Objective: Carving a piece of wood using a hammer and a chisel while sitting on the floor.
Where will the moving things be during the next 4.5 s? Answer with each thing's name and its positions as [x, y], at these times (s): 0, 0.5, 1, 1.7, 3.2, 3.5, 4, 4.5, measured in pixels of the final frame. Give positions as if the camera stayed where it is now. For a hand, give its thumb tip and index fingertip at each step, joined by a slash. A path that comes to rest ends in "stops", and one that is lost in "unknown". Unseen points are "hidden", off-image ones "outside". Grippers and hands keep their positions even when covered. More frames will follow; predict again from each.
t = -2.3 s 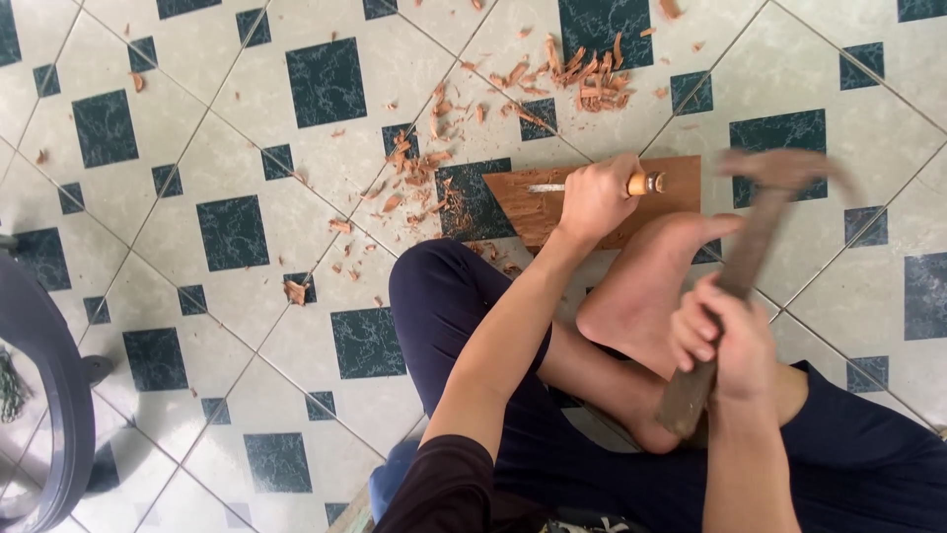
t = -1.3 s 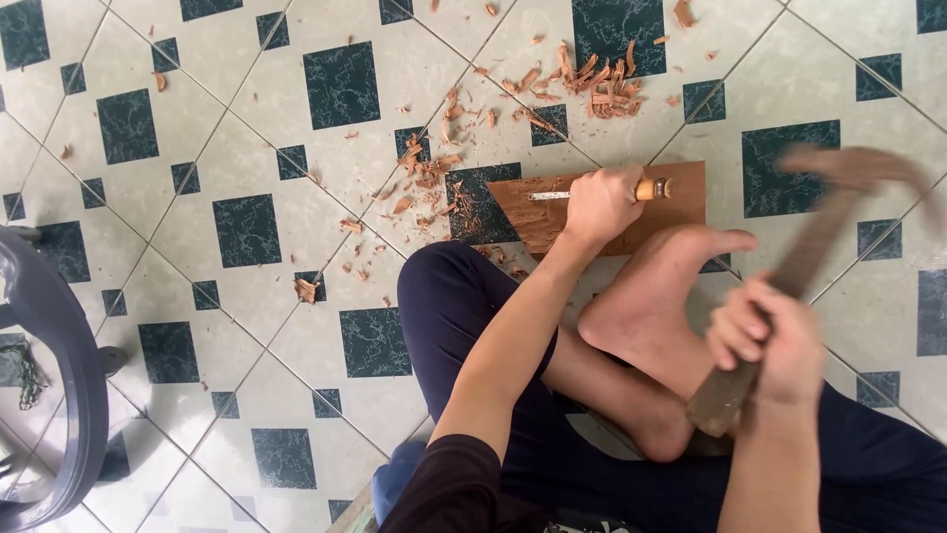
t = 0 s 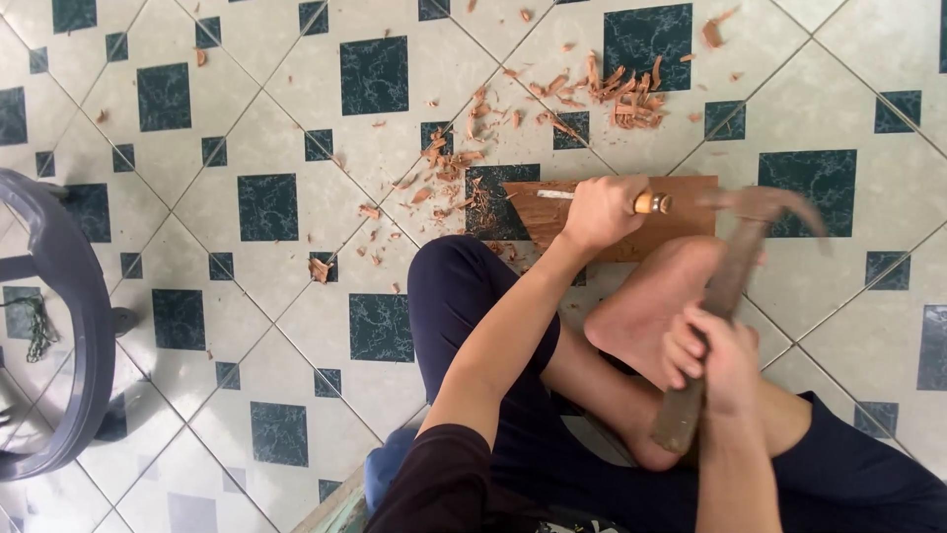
claw hammer with wooden handle: [725, 293] [712, 299] [696, 310] [683, 298] [776, 327] [767, 330] [764, 329] [800, 327]
chisel with wooden handle: [604, 198] [610, 205] [597, 204] [573, 203] [623, 227] stops
left hand: [640, 204]/[629, 199] [649, 208]/[637, 206] [642, 206]/[627, 205] [610, 210]/[609, 201] [661, 236]/[652, 233] [664, 230]/[653, 226] [666, 222]/[654, 220] [661, 215]/[654, 211]
right hand: [698, 308]/[711, 342] [687, 315]/[691, 334] [688, 322]/[693, 353] [662, 312]/[658, 315] [738, 349]/[733, 341] [724, 352]/[719, 357] [721, 350]/[716, 355] [750, 342]/[746, 344]

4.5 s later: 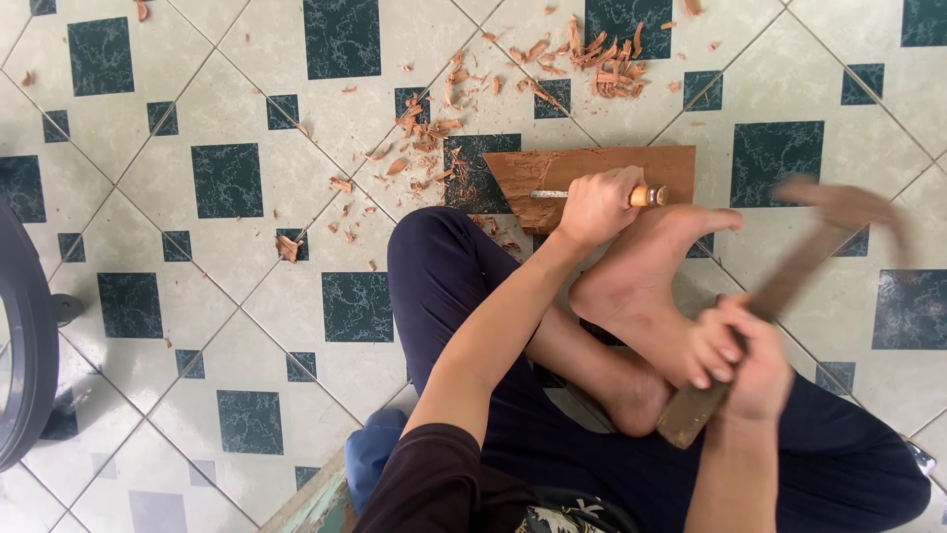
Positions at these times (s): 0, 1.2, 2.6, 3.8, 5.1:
claw hammer with wooden handle: [777, 292] [784, 268] [793, 271] [671, 288] [730, 278]
chisel with wooden handle: [599, 195] [595, 192] [580, 181] [581, 188] [575, 193]
left hand: [639, 188]/[632, 184] [636, 185]/[624, 187] [618, 174]/[606, 178] [625, 191]/[612, 191] [614, 189]/[605, 191]
right hand: [729, 309]/[726, 311] [742, 285]/[742, 310] [732, 290]/[731, 281] [664, 299]/[673, 333] [694, 292]/[700, 323]

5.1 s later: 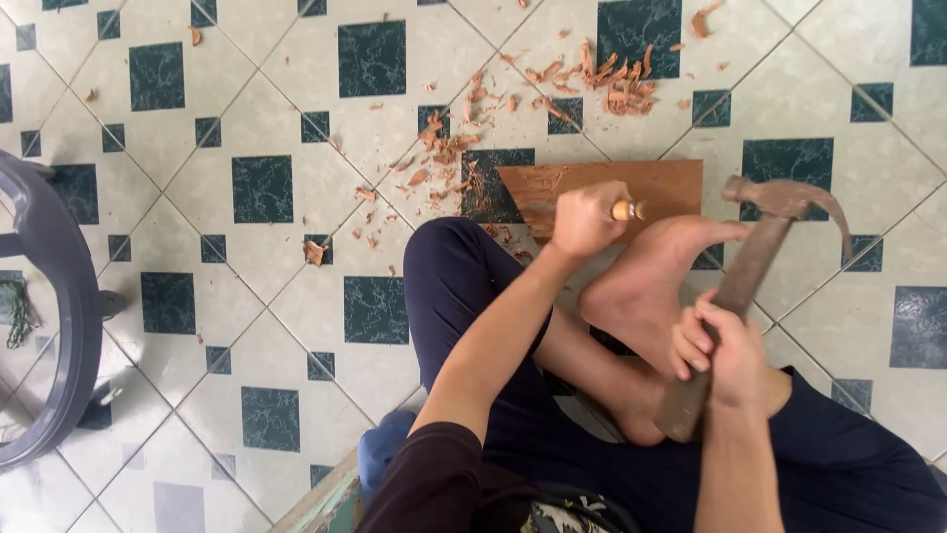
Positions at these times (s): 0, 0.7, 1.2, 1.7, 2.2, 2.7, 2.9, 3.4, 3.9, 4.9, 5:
claw hammer with wooden handle: [735, 289] [786, 313] [788, 290] [722, 291] [694, 294] [678, 291] [758, 282] [688, 292] [732, 286] [681, 277] [684, 277]
right hand: [701, 302]/[707, 333] [731, 330]/[728, 332] [740, 305]/[741, 335] [700, 309]/[703, 314] [675, 308]/[671, 305] [668, 301]/[665, 309] [693, 305]/[693, 312] [658, 303]/[666, 340] [700, 300]/[702, 323] [666, 283]/[677, 319] [661, 283]/[672, 320]

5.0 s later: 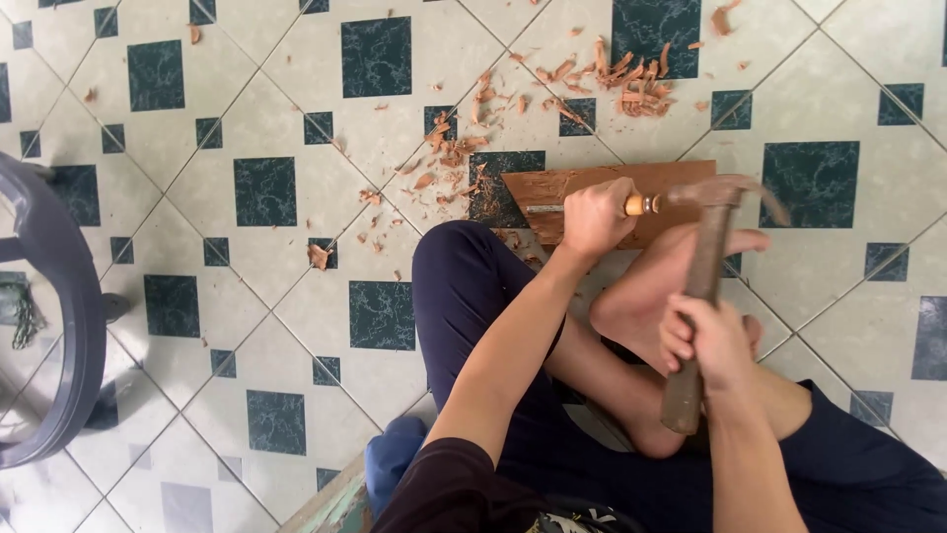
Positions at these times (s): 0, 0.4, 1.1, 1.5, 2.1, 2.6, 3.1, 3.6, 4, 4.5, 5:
claw hammer with wooden handle: [701, 286] [680, 286] [750, 292] [719, 294] [693, 287] [728, 298] [687, 306] [711, 308] [735, 307] [740, 311] [755, 318]
right hand: [677, 291]/[688, 330] [663, 294]/[680, 334] [704, 307]/[707, 323] [689, 305]/[691, 323] [669, 298]/[675, 325] [695, 310]/[698, 326] [666, 313]/[670, 336] [670, 315]/[674, 341] [699, 320]/[702, 345] [709, 331]/[706, 330] [720, 335]/[717, 333]

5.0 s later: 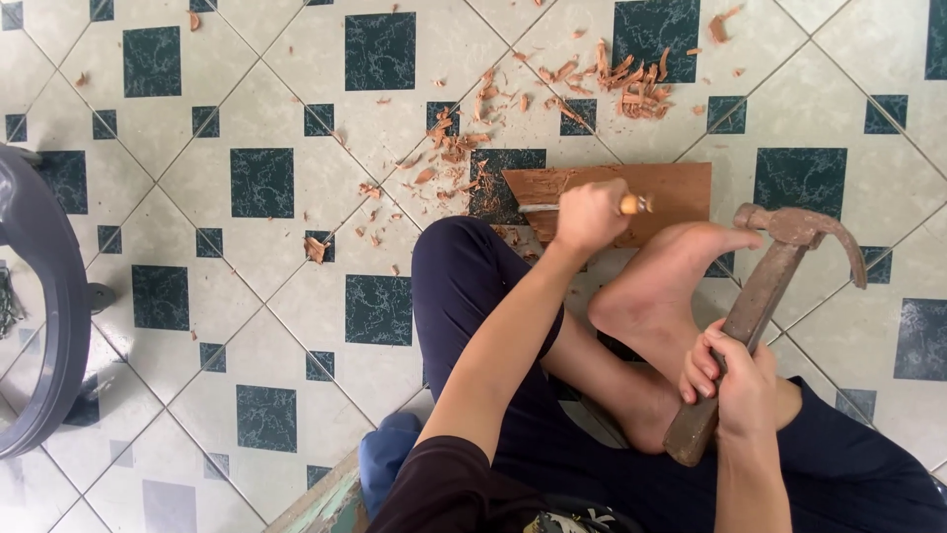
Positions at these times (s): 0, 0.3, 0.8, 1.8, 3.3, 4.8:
claw hammer with wooden handle: [750, 312] [751, 314] [775, 319] [725, 311] [712, 306] [766, 312]
chisel with wooden handle: [586, 206] [619, 219] [614, 225] [600, 222] stops
left hand: [627, 191]/[615, 200] [659, 223]/[648, 222] [646, 235]/[639, 229] [637, 220]/[627, 220] [633, 218]/[627, 214] [632, 216]/[626, 212]
right hand: [716, 330]/[713, 327] [719, 334]/[717, 328] [738, 339]/[734, 333] [703, 322]/[701, 340] [709, 324]/[705, 320] [742, 327]/[733, 324]

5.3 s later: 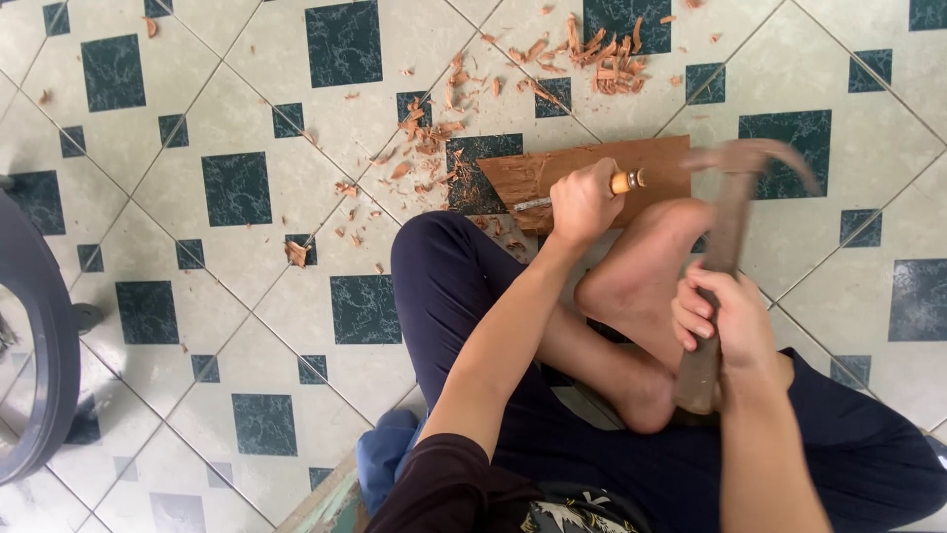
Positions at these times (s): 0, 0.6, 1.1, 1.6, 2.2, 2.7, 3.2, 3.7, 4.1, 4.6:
claw hammer with wooden handle: [719, 262] [679, 263] [754, 281] [736, 255] [661, 261] [751, 292] [859, 267] [825, 256] [824, 252] [811, 255]
chisel with wooden handle: [582, 191] [570, 185] [587, 181] [574, 174] [552, 182] [583, 194] [480, 184] [487, 174] [514, 156] [637, 207]
reddish-brown wooden board: [589, 184] [589, 184] [589, 184] [589, 184] [589, 184] [589, 184] [585, 180] [591, 168] [604, 158] [609, 150]
left hand: [613, 182]/[606, 180] [601, 181]/[594, 180] [623, 182]/[617, 178] [605, 179]/[600, 175] [591, 177]/[578, 179] [630, 195]/[617, 191] [532, 236]/[519, 140] [528, 210]/[534, 127] [571, 178]/[560, 115] [683, 286]/[677, 239]
right hand: [697, 273]/[694, 277] [670, 270]/[689, 304] [727, 305]/[719, 299] [697, 284]/[695, 279] [659, 279]/[668, 299] [751, 305]/[722, 321] [841, 264]/[864, 278] [807, 255]/[833, 267] [806, 257]/[832, 267] [738, 246]/[675, 240]

